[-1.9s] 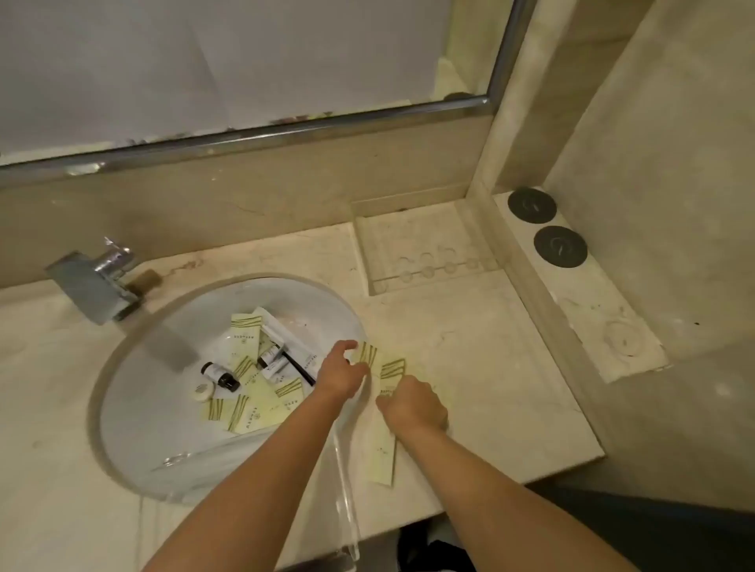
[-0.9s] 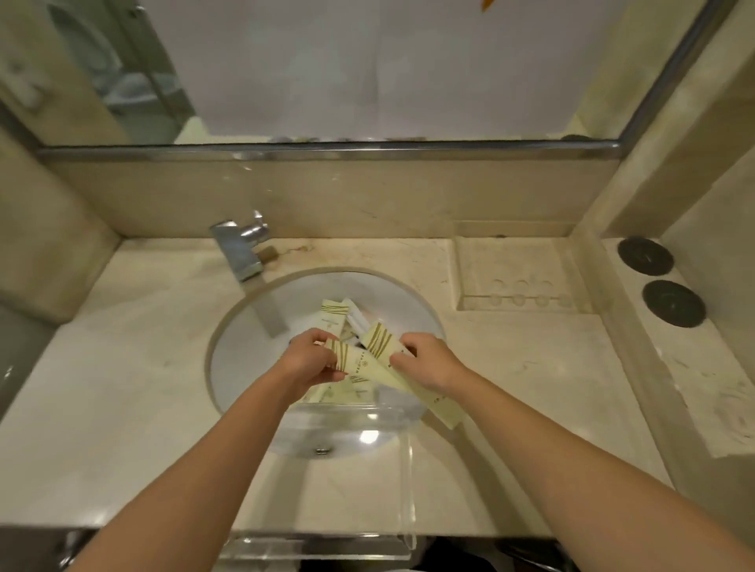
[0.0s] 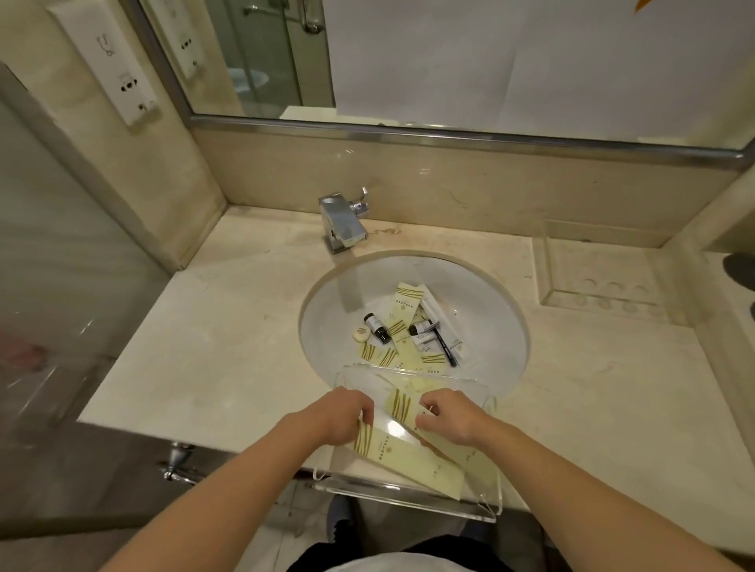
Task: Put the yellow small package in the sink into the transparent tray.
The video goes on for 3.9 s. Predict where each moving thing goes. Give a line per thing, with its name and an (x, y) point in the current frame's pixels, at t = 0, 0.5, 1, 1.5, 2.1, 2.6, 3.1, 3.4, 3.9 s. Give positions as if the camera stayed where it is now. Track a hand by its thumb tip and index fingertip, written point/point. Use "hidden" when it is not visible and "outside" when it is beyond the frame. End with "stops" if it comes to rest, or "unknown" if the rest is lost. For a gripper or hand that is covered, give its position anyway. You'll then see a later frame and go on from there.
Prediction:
long yellow packet: (407, 460) (409, 472) (390, 470) stops
long yellow packet: (428, 432) (417, 430) (394, 436) (401, 441) (398, 441) (398, 440) (404, 442) stops
left hand: (350, 419)/(369, 421) (352, 444)/(365, 444) (348, 411)/(354, 409) (353, 414)/(345, 408) (351, 430)/(342, 416) (352, 423)/(344, 413) (357, 344)/(354, 347) (360, 337)/(357, 340) (370, 350)/(373, 353)
right hand: (417, 420)/(435, 420) (418, 429)/(403, 414) (398, 431)/(385, 422) (434, 406)/(449, 396) (430, 429)/(448, 418) (440, 424)/(446, 422) (441, 350)/(443, 361) (425, 350)/(428, 354) (410, 365)/(424, 364)

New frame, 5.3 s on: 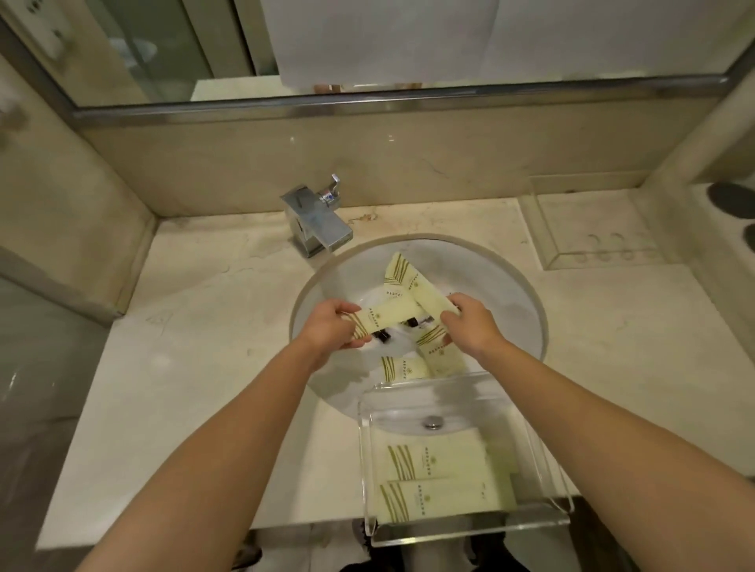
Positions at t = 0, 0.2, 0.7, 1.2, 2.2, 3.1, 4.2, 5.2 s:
long yellow packet: (385, 315) (403, 331) (439, 414) (456, 496) (446, 498) stops
long yellow packet: (422, 290) (433, 299) (455, 370) (466, 443) (433, 457) (436, 455) stops
left hand: (348, 334)/(356, 315) (362, 340)/(366, 328) (381, 417)/(385, 412) (376, 493)/(400, 488) (375, 482)/(377, 458) (381, 471)/(370, 439) (358, 348)/(352, 341) (396, 312)/(394, 310)
right hand: (448, 313)/(438, 308) (460, 321)/(454, 314) (489, 384)/(480, 381) (501, 451)/(492, 451) (478, 436)/(466, 410) (485, 442)/(479, 431) (462, 349)/(462, 352) (435, 348)/(448, 342)

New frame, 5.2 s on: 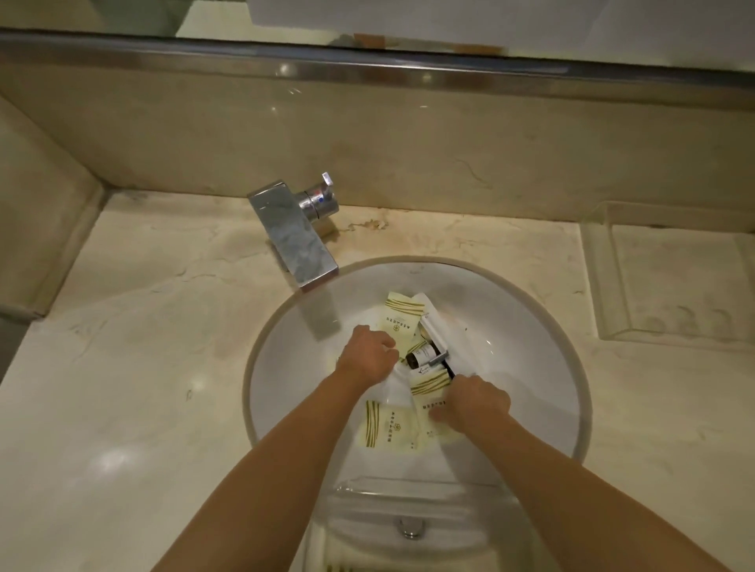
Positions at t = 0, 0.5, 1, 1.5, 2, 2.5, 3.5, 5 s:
small yellow packet: (400, 321) (403, 321) (376, 331) (367, 349) (359, 404) (381, 502) (383, 517) (384, 550)
small yellow packet: (433, 399) (438, 388) (438, 383) (426, 375) (399, 414) (422, 503) (477, 555) outside
left hand: (393, 350)/(391, 343) (388, 344)/(388, 349) (358, 351)/(361, 339) (344, 374)/(332, 368) (358, 453)/(350, 414) (356, 481)/(377, 436) (330, 498)/(344, 499) outside/(348, 517)
right hand: (434, 406)/(452, 399) (448, 397)/(444, 393) (449, 379)/(448, 383) (444, 377)/(434, 383) (406, 426)/(405, 423) (434, 509)/(464, 522) (510, 540)/(485, 548) outside/(460, 535)

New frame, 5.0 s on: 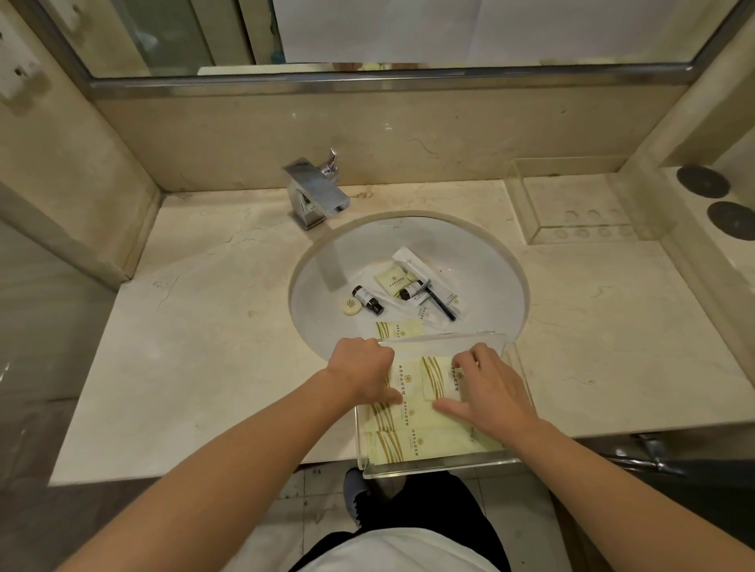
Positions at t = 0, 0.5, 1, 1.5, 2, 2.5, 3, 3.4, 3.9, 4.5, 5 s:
small yellow packet: (400, 330) (400, 330) (400, 330) (400, 330) (400, 330) (400, 330) (400, 330) (400, 330) (400, 335) (392, 298) (369, 282)
small yellow packet: (393, 280) (393, 280) (393, 280) (393, 280) (393, 280) (393, 280) (393, 280) (393, 280) (386, 274) (395, 253) (412, 251)
left hand: (403, 392)/(377, 365) (388, 380)/(376, 362) (389, 377)/(389, 353) (385, 380)/(383, 352) (376, 336)/(364, 324) (370, 308)/(360, 309) (368, 302)/(365, 303) (392, 318)/(381, 321) (395, 340)/(383, 312) (382, 307)/(378, 306) (360, 292)/(365, 287)
right hand: (431, 402)/(453, 361) (436, 401)/(451, 365) (440, 388)/(449, 366) (434, 384)/(445, 353) (437, 384)/(453, 358) (450, 319)/(458, 319) (438, 292)/(438, 299) (404, 297)/(401, 293) (389, 283)/(394, 263) (405, 253)/(405, 258) (426, 266)/(429, 259)

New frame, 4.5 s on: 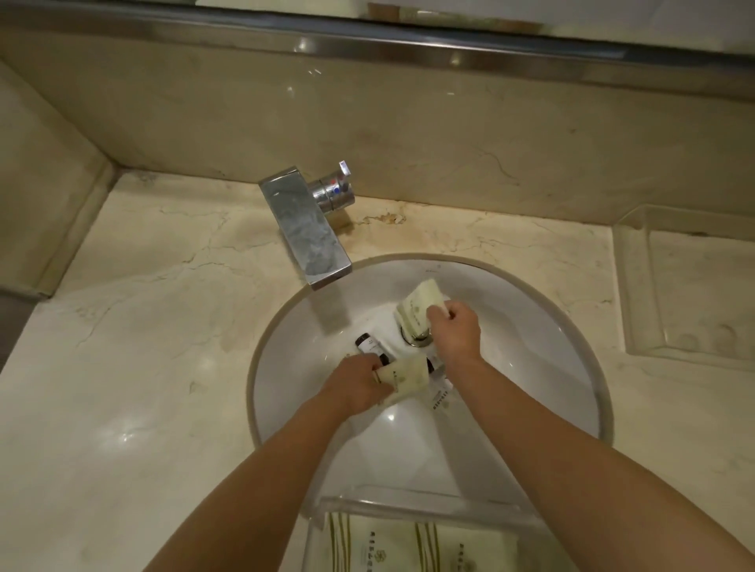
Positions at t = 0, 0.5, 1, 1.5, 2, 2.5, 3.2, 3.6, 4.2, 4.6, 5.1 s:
small yellow packet: (402, 377) (367, 379) (362, 418) (359, 529) (367, 568) outside (376, 567) outside (381, 565) (382, 568) (380, 554)
small yellow packet: (421, 309) (444, 338) (457, 408) (477, 515) (479, 552) (466, 545) (451, 555) (444, 556) (455, 560) (457, 567) (463, 566)
left hand: (387, 384)/(382, 380) (351, 388)/(362, 375) (352, 421)/(357, 398) (336, 503)/(354, 493) (345, 540)/(348, 522) (366, 560)/(352, 511) (360, 555)/(339, 482) (379, 569)/(356, 480) (369, 565)/(355, 477) (370, 564)/(358, 489) (375, 557)/(344, 446)
right hand: (435, 313)/(434, 318) (460, 367)/(467, 359) (477, 444)/(476, 418) (503, 560)/(499, 536) outside/(506, 564) outside/(525, 561) outside/(454, 518) outside/(441, 523) outside/(458, 517) outside/(460, 525) outside/(509, 535)

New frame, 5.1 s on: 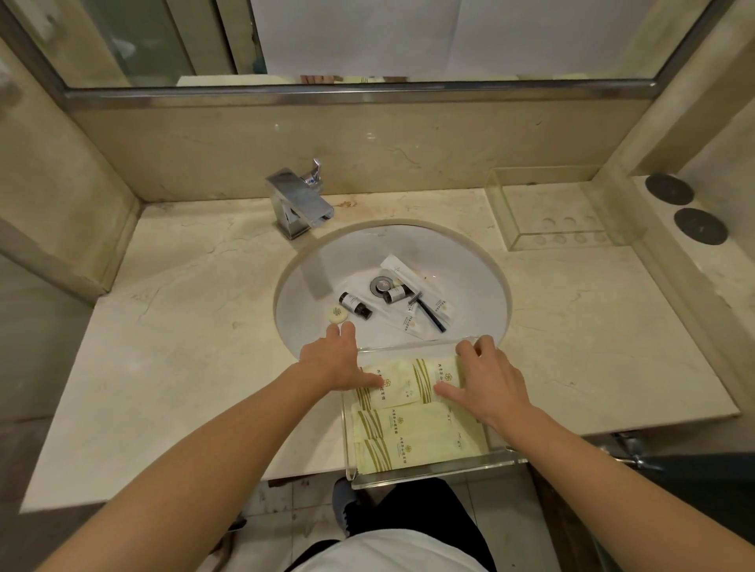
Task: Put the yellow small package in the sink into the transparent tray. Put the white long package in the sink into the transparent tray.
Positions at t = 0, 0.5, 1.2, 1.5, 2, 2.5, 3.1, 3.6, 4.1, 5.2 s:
long white packet: (388, 313) (388, 313) (388, 313) (388, 313) (388, 313) (388, 313) (388, 313) (400, 317) (404, 304) (383, 281)
long white packet: (414, 285) (414, 285) (414, 285) (414, 285) (414, 285) (414, 285) (414, 285) (412, 279) (419, 274) (446, 291)
left hand: (384, 383)/(349, 335) (383, 384)/(350, 338) (382, 381)/(349, 341) (381, 381)/(349, 341) (357, 318)/(337, 325) (337, 309)/(323, 308) (370, 302)/(364, 303) (379, 313)/(385, 305) (386, 295)/(382, 291) (358, 294)/(365, 287)
right hand: (435, 382)/(460, 350) (450, 382)/(460, 346) (440, 385)/(455, 346) (442, 385)/(455, 345) (450, 358)/(462, 337) (463, 320)/(467, 315) (449, 303)/(450, 300) (444, 305)/(445, 301) (445, 288)/(450, 293) (469, 295)/(469, 283)

